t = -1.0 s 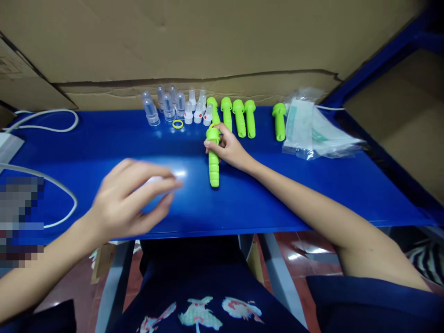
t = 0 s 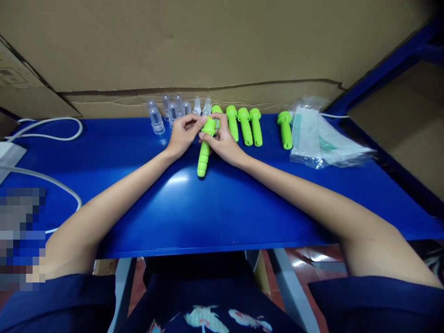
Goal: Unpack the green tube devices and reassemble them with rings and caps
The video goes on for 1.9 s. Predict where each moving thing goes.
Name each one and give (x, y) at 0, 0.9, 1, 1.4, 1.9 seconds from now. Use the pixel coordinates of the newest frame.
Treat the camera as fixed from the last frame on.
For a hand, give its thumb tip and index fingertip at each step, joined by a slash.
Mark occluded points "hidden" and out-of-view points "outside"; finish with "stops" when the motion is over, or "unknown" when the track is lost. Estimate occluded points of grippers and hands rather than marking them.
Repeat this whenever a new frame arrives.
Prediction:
green ribbed tube device: (205, 148) (194, 147) (193, 148) (191, 149) (193, 156)
left hand: (208, 119)/(204, 125) (208, 122)/(204, 128) (214, 133)/(206, 128) (214, 136)/(203, 129) (213, 139)/(201, 134)
right hand: (194, 136)/(207, 122) (210, 121)/(215, 128) (208, 122)/(216, 129) (206, 122)/(214, 131) (198, 127)/(211, 134)

